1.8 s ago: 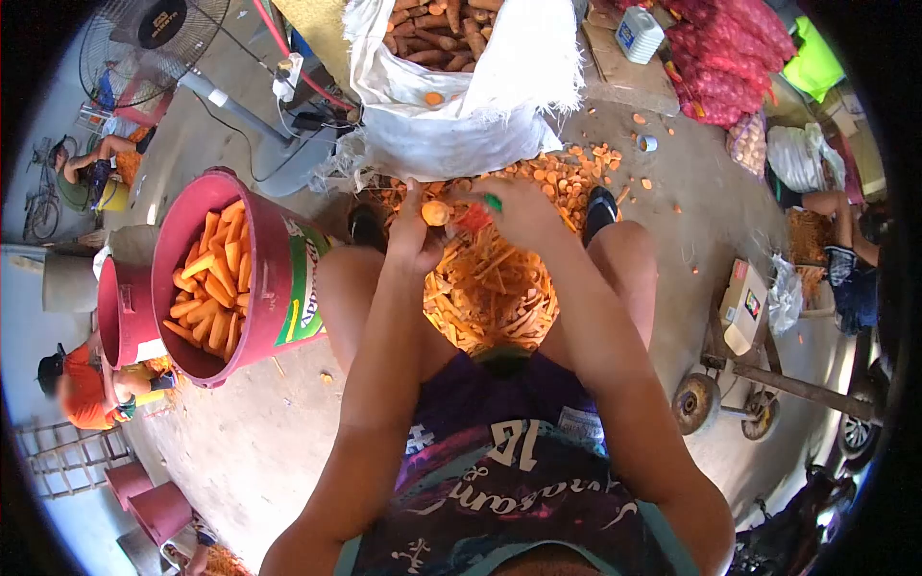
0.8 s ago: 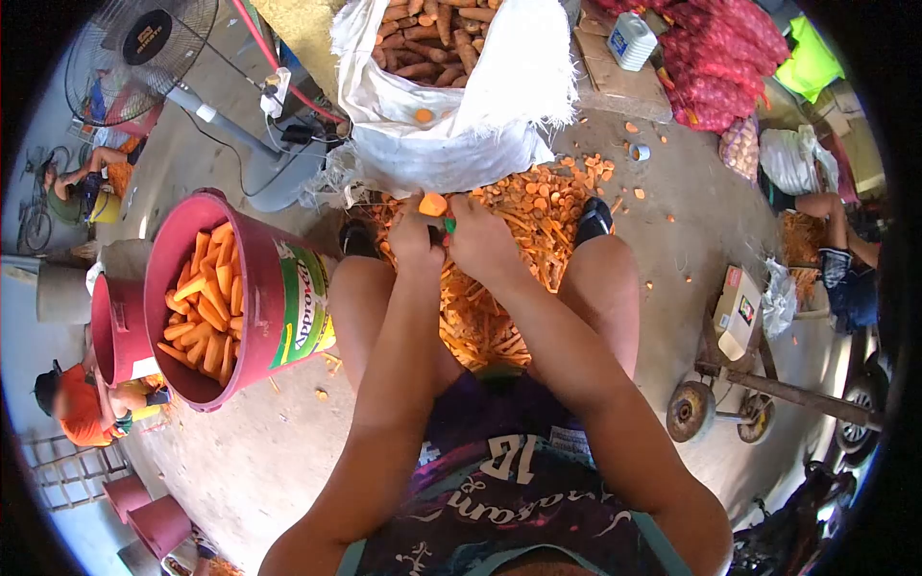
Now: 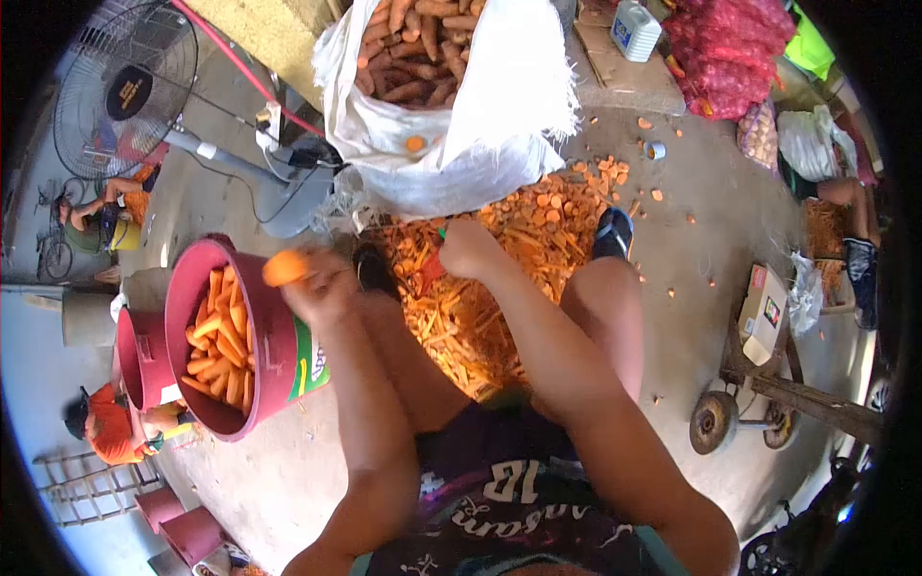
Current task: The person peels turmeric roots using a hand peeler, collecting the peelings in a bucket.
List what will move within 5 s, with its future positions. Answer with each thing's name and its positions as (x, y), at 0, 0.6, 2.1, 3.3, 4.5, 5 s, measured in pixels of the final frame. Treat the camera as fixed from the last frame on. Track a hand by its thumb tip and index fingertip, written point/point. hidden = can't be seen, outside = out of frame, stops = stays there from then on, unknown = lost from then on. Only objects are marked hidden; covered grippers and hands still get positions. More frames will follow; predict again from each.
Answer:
orange-red hand peeler: (434, 266) (474, 224) (460, 297) (466, 270) (452, 316) (462, 290)
green-handled knife: (442, 233) (484, 201) (484, 266) (496, 254) (480, 284) (491, 276)
carrot: hidden hidden (407, 283) (436, 291) stops
left hand: (283, 254)/(294, 258) (389, 71)/(395, 68) (392, 262)/(407, 250) (427, 272)/(445, 258) stops
right hand: (453, 251)/(454, 247) (497, 209)/(492, 198) (476, 298)/(471, 274) (467, 281)/(475, 238) (462, 297)/(455, 279) (466, 292)/(466, 263)

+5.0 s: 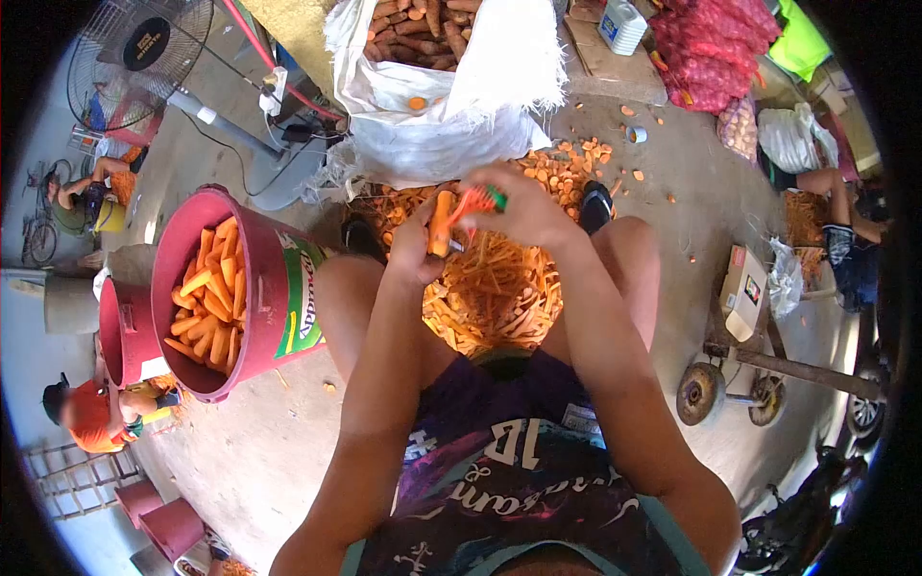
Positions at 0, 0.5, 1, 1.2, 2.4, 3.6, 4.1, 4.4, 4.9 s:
orange-red hand peeler: (467, 209) (476, 197) (490, 181) (463, 228) (480, 194) (491, 184) (476, 213) (468, 228) (431, 198)
green-handled knife: (494, 196) (502, 187) (523, 172) (485, 206) (512, 185) (523, 180) (449, 215) (486, 194) (443, 185)
carrot: (441, 223) (444, 224) (449, 230) (445, 227) (438, 238) (435, 228) (432, 201) (427, 202) (396, 176)
left hand: (432, 197)/(453, 189) (438, 200)/(458, 194) (446, 206)/(466, 202) (441, 198)/(462, 195) (438, 206)/(461, 210) (424, 194)/(445, 193) (412, 188)/(426, 184) (409, 182)/(418, 184) (376, 163)/(376, 164)
right hand: (471, 211)/(471, 185) (473, 204)/(478, 178) (486, 189)/(494, 170) (470, 226)/(464, 195) (480, 204)/(483, 182) (497, 187)/(498, 170) (463, 221)/(452, 190) (489, 209)/(489, 195) (451, 192)/(444, 170)

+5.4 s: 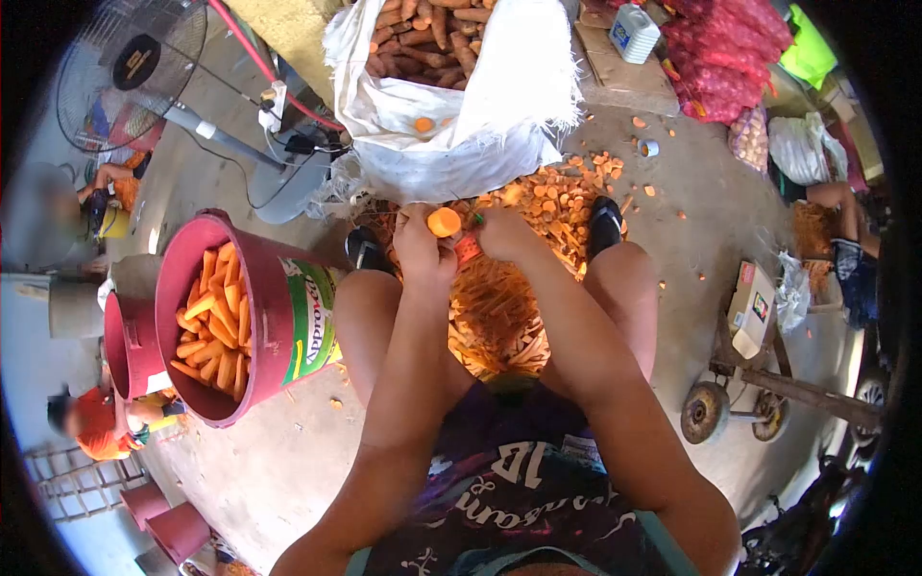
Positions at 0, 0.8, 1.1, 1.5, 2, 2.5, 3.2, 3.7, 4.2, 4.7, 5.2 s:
orange-red hand peeler: (465, 251) (516, 209) (508, 190) (506, 185) (498, 214) (493, 257) (482, 265) (494, 245) (514, 219) (510, 223) (492, 252)
green-handled knife: (477, 219) (514, 190) (507, 172) (505, 167) (528, 190) (525, 234) (513, 238) (529, 232) (553, 205) (547, 210) (524, 233)
long carrot: hidden outside outside (421, 2) (446, 154) (435, 237) (463, 274) (447, 278) (462, 290) stops
left hand: (420, 201)/(422, 204) (390, 60)/(392, 59) (437, 14)/(434, 21) (417, 13)/(423, 16) (450, 159)/(450, 167) (431, 222)/(437, 200) (457, 249)/(473, 227) (436, 253)/(454, 243) (457, 262)/(476, 252) stops
right hand: (482, 231)/(482, 222) (533, 195)/(518, 183) (523, 174)/(512, 166) (524, 171)/(510, 163) (517, 198)/(513, 188) (497, 261)/(505, 237) (485, 269)/(484, 239) (490, 255)/(499, 221) (514, 224)/(524, 202) (511, 230)/(518, 206) (493, 255)/(492, 226)

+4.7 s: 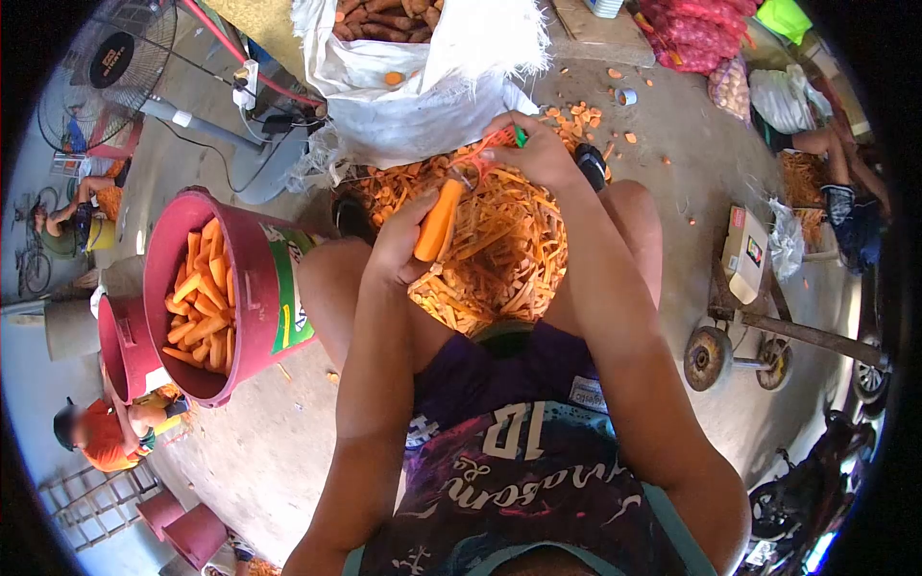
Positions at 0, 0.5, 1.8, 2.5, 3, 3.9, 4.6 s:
orange-red hand peeler: (483, 151) (466, 178) (478, 158) (476, 167) (485, 156) (463, 186) (460, 198)
green-handled knife: (519, 135) (496, 156) (516, 139) (512, 149) (521, 140) (493, 161) (487, 171)
long carrot: (439, 219) (437, 214) (436, 220) (429, 217) (441, 224) (443, 183) (442, 199)
left hand: (431, 192)/(455, 188) (429, 187)/(450, 184) (430, 193)/(450, 197) (423, 189)/(441, 187) (434, 192)/(456, 193) (427, 177)/(448, 173) (433, 179)/(447, 159)
right hand: (484, 157)/(490, 134) (467, 181)/(464, 153) (483, 163)/(490, 138) (484, 166)/(489, 132) (491, 163)/(499, 133) (471, 188)/(467, 163) (469, 193)/(470, 165)

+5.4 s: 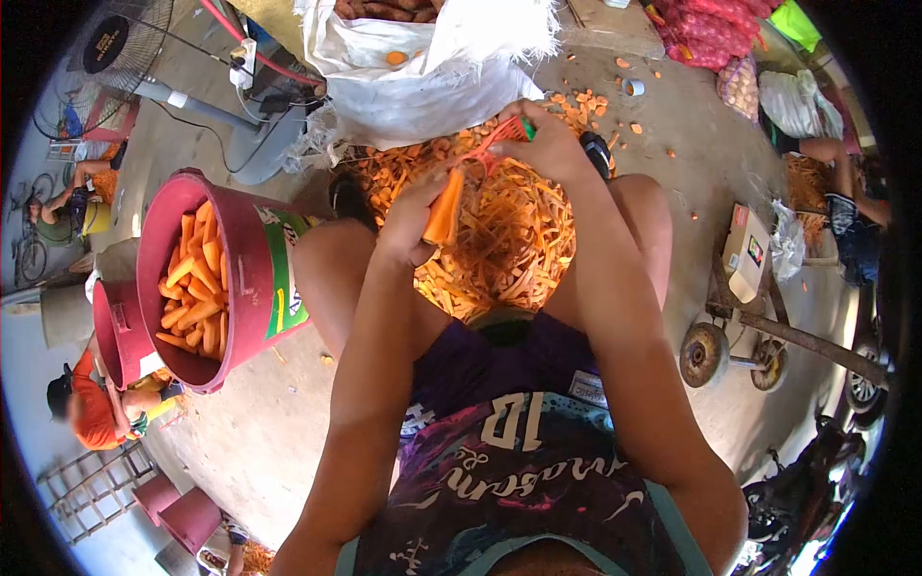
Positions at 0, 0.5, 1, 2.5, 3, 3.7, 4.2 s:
orange-red hand peeler: (491, 145) (476, 160) (454, 188) (491, 84) (506, 79) (448, 172) (479, 141)
green-handled knife: (527, 127) (508, 146) (465, 170) (494, 69) (511, 63) (453, 148) (514, 116)
long carrot: (444, 206) (440, 205) (413, 180) hidden hidden hidden hidden
short thick carrot: hidden hidden hidden outside outside (417, 150) (400, 146)
left hand: (440, 171)/(456, 160) (432, 174)/(449, 164) (387, 155)/(407, 155) outside outside (441, 155)/(422, 146) (394, 127)/(397, 114)
right hand: (490, 151)/(504, 119) (475, 176)/(487, 144) (472, 180)/(471, 161) (503, 72)/(501, 68) (524, 69)/(518, 65) (460, 156)/(458, 137) (482, 145)/(491, 116)

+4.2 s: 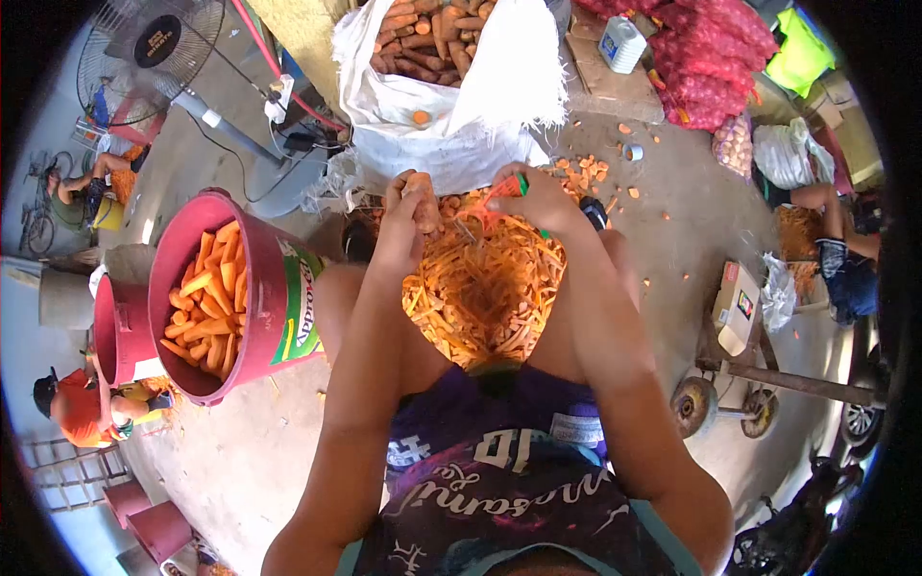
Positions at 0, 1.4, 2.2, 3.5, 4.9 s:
orange-red hand peeler: (490, 203) (491, 204) (507, 199) (486, 218) (476, 234)
green-handled knife: (521, 183) (525, 191) (537, 188) (516, 202) (499, 209)
short thick carrot: (422, 202) (455, 248) (452, 255) (441, 244) (452, 249)
left hand: (419, 184)/(422, 173) (452, 219)/(468, 223) (451, 226)/(469, 233) (433, 217)/(453, 220) (448, 220)/(469, 223)
right hand: (493, 207)/(502, 181) (497, 212)/(509, 190) (503, 210)/(517, 185) (490, 224)/(501, 193) (479, 238)/(484, 200)

